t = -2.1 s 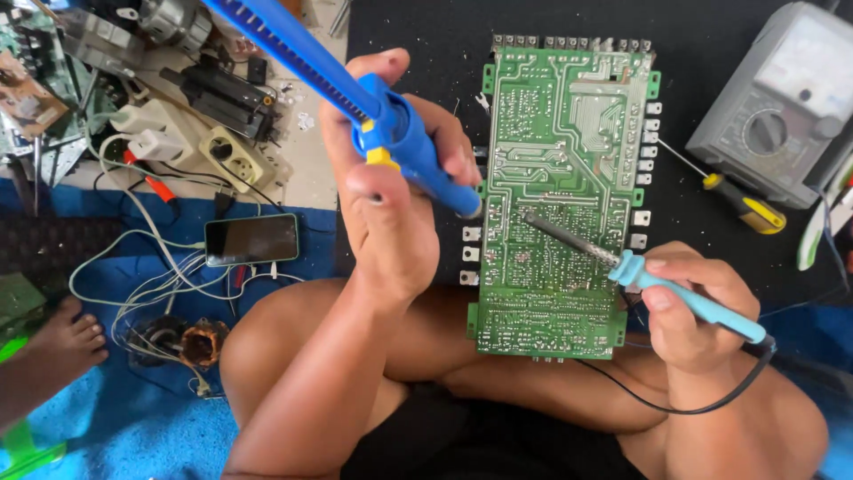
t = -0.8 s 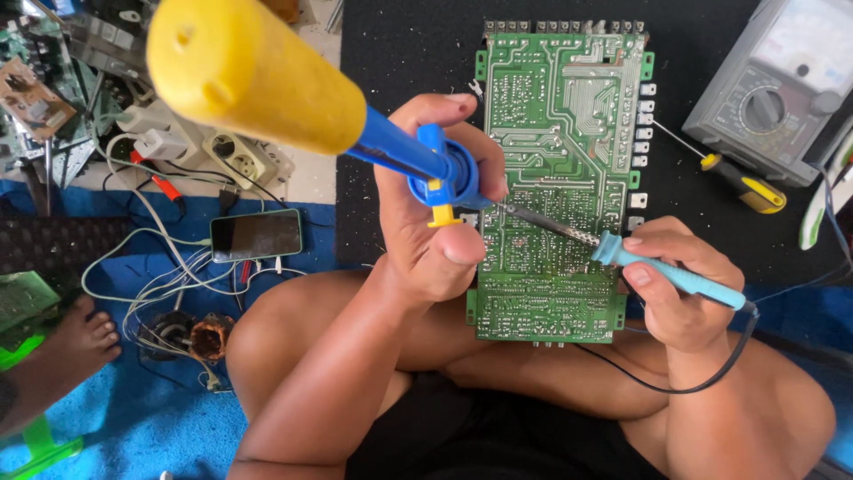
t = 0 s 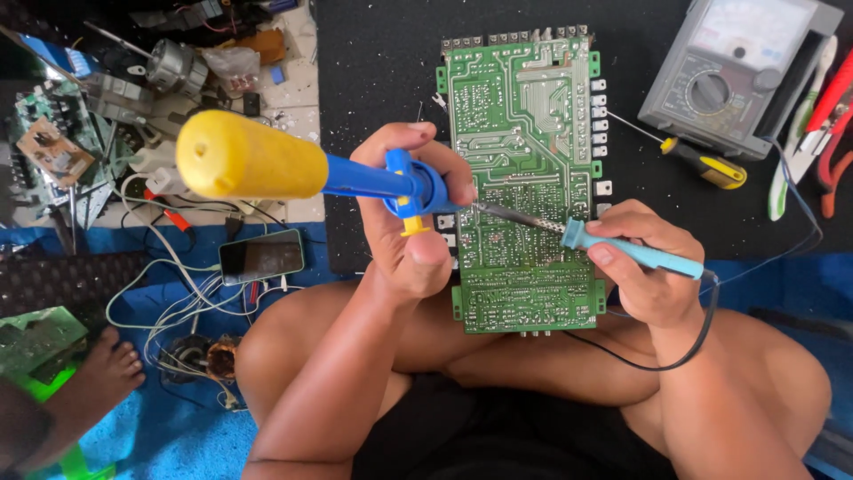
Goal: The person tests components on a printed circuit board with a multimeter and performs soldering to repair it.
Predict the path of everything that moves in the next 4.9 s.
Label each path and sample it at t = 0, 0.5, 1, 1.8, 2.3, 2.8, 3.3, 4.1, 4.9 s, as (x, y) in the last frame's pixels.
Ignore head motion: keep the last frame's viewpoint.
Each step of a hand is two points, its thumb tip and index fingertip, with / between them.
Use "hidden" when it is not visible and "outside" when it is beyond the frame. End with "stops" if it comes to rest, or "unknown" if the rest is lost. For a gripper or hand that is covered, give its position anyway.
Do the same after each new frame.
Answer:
light blue soldering iron: (577, 236) (577, 237) (664, 228) (683, 351) (814, 256) (751, 231) (705, 193) (696, 170) (690, 171)
blue and yellow desoldering pump: (403, 184) (407, 189) (373, 231) (593, 380) (343, 158) (361, 128) (354, 123) (343, 112) (341, 102)
left hand: (433, 247)/(421, 132) (444, 247)/(431, 138) (404, 263)/(394, 169) (596, 369)/(594, 343) (398, 203)/(340, 141) (375, 162)/(316, 114) (393, 176)/(326, 119) (397, 185)/(358, 120) (401, 184)/(378, 124)
right hand: (596, 254)/(596, 235) (596, 253)/(594, 237) (701, 252)/(700, 232) (750, 404)/(733, 352) outside/(851, 278) (810, 270)/(790, 248) (765, 217)/(730, 201) (752, 191)/(714, 173) (747, 195)/(716, 182)

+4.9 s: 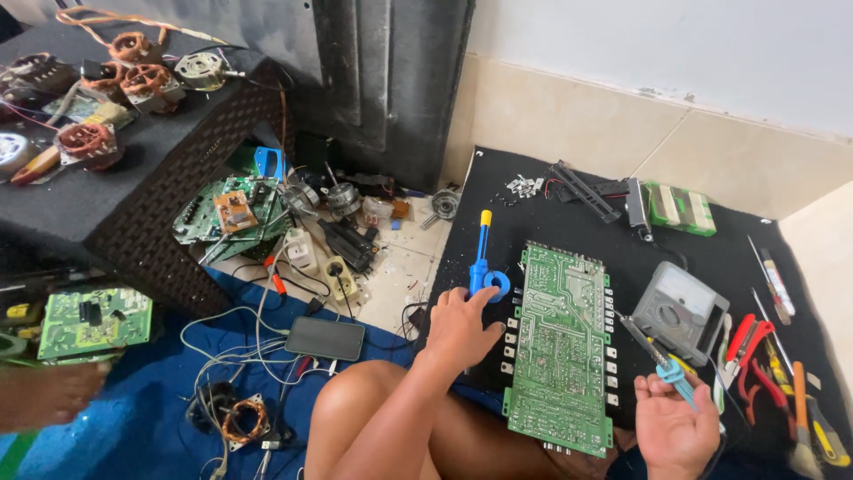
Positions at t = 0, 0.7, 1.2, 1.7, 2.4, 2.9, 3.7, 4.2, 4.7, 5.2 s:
light blue soldering iron: (669, 369) (669, 373) (670, 374) (670, 378) (695, 400) (727, 423) (731, 416) (730, 416) (739, 408) (770, 434)
blue and yellow desoldering pump: (478, 272) (479, 273) (482, 270) (486, 257) (476, 264) (478, 260) (483, 252) (489, 229) (550, 245) (547, 257)
blue solder wire spool: (496, 284) (496, 284) (496, 284) (499, 282) (491, 291) (492, 295) (491, 282) (490, 255) (544, 257) (545, 271)
left hand: (494, 327)/(492, 290) (496, 328)/(496, 294) (478, 318)/(496, 289) (485, 300)/(497, 278) (489, 320)/(491, 283) (497, 309)/(510, 284) (501, 286)/(507, 264) (503, 265)/(514, 245) (543, 259)/(581, 237) outside
right hand: (703, 391)/(684, 378) (704, 392)/(684, 379) (705, 393)/(685, 380) (705, 397)/(684, 381) (739, 421)/(717, 402) (770, 443)/(753, 421) (769, 439)/(754, 422) (772, 436)/(755, 417) (777, 426)/(762, 408) (811, 455)/(793, 446)

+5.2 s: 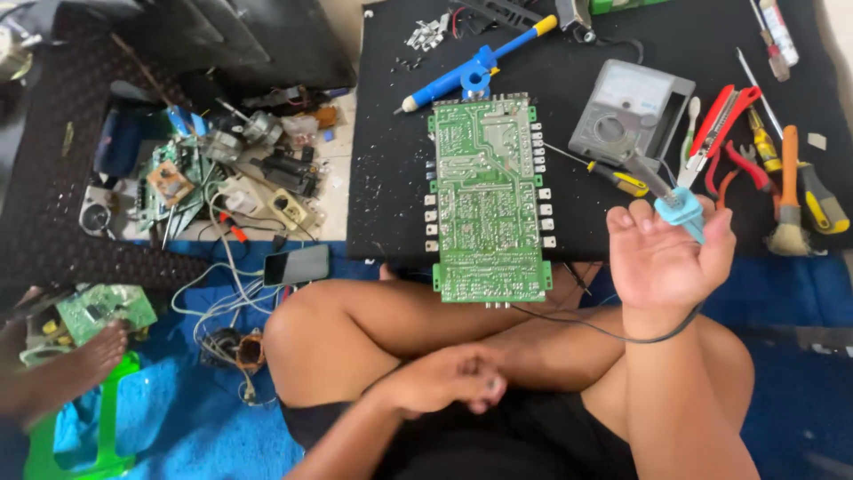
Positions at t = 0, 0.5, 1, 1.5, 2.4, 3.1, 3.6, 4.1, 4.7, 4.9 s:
light blue soldering iron: (677, 207) (711, 233) (741, 242) (707, 236) outside outside (750, 252) (346, 295) (634, 176) (594, 184)
large green circuit board: (488, 197) (471, 218) (433, 240) (468, 219) (469, 234) stops
red utility knife: (708, 129) (708, 129) (708, 129) (708, 129) (708, 129) (767, 111) (345, 317) outside (385, 201) (386, 173)
left hand: (487, 380)/(496, 353) (483, 304)/(459, 279) (384, 307)/(364, 277) (384, 224)/(380, 207) (724, 218)/(728, 207) (721, 128)/(724, 98) (257, 323)/(223, 309) outside/(395, 466) (382, 231)/(374, 194) (383, 175)/(379, 145)
right hand: (726, 213)/(698, 212) (764, 246)/(730, 241) (801, 254)/(778, 243) (764, 248)/(741, 235) outside outside (761, 294)/(750, 265) (360, 300)/(357, 289) (661, 187)/(661, 181) (626, 191)/(622, 185)

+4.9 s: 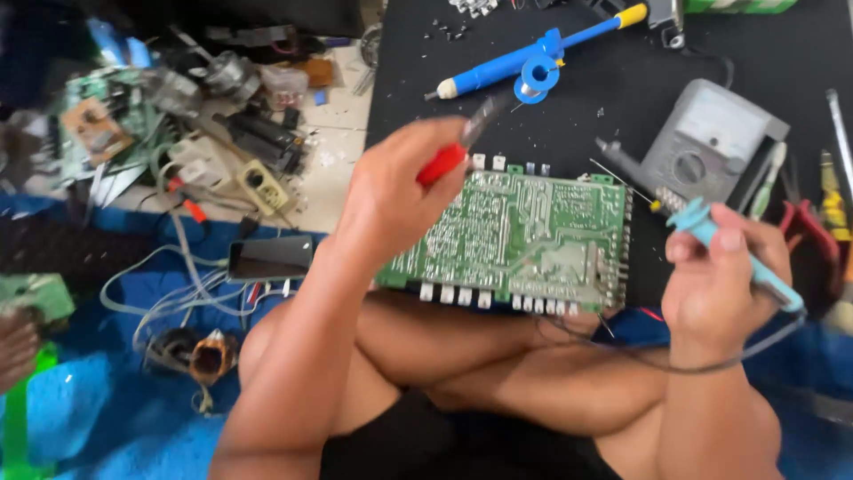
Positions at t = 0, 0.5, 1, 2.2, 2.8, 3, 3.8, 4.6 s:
light blue soldering iron: (693, 219) (673, 223) (651, 231) (615, 236) stops
left hand: (460, 171)/(466, 133) (453, 189)/(486, 154) (455, 192)/(479, 168) stops
right hand: (734, 238)/(730, 229) (707, 241)/(706, 225) (679, 246)/(683, 230) (636, 251)/(644, 237) (635, 249)/(643, 232) (635, 246)/(642, 231) (643, 242)/(642, 230) (641, 240)/(641, 227)

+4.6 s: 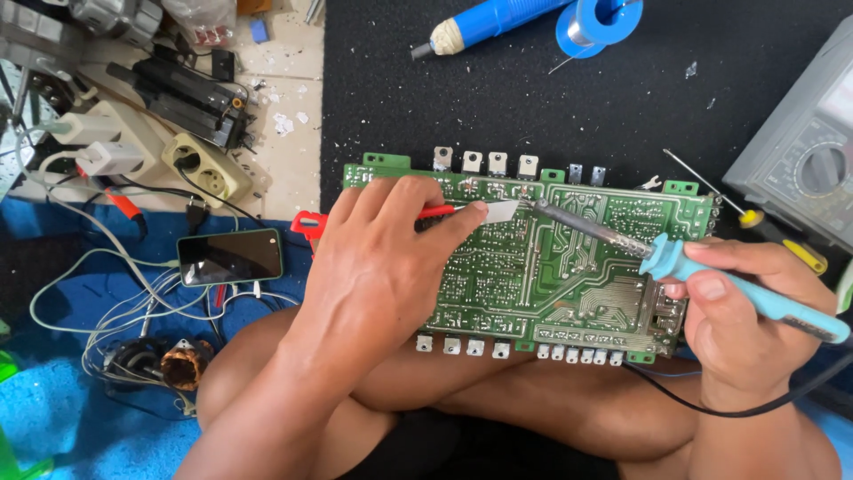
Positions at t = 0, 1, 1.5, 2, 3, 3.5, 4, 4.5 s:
light blue soldering iron: (665, 259) (658, 254) (658, 251) (669, 251) (660, 254) (660, 251) (653, 245) (651, 242)
red utility knife: (422, 216) (421, 217) (419, 216) (419, 198) (426, 202) (423, 202) (417, 206) (416, 206)
left hand: (438, 239)/(477, 207) (443, 229)/(472, 207) (452, 221)/(478, 201) (435, 229)/(481, 192) (440, 232)/(481, 202) (438, 232)/(479, 204) (443, 223)/(477, 207) (443, 226)/(475, 208)
right hand: (706, 280)/(708, 261) (696, 275)/(700, 254) (695, 273)/(699, 252) (715, 274)/(714, 259) (700, 274)/(702, 257) (700, 273)/(704, 254) (693, 267)/(693, 247) (687, 263)/(688, 243)

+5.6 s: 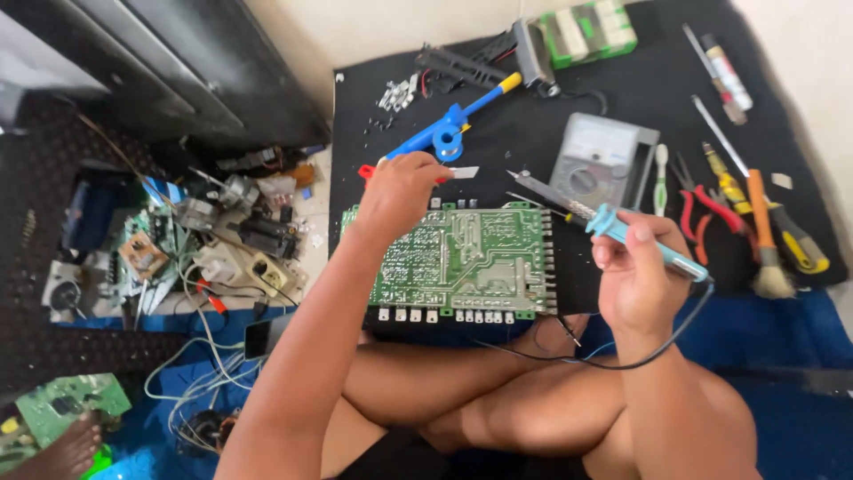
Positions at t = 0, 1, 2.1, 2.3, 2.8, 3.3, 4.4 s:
light blue soldering iron: (606, 223) (587, 227) (504, 245) (503, 249) (497, 257) (527, 242) (509, 251)
red utility knife: (424, 173) (450, 176) stops
blue solder wire spool: (448, 144) (449, 223) (437, 275) (436, 279) (427, 280) (388, 237) (390, 238)
left hand: (425, 190)/(447, 179) (439, 230)/(425, 224) (441, 294)/(417, 275) (443, 300)/(419, 264) (440, 292)/(414, 276) (400, 243)/(378, 229) (402, 243)/(378, 230)
right hand: (639, 232)/(629, 226) (596, 259)/(590, 237) (494, 279)/(502, 260) (495, 280)/(502, 264) (494, 282)/(493, 273) (545, 261)/(547, 236) (528, 257)/(525, 245)

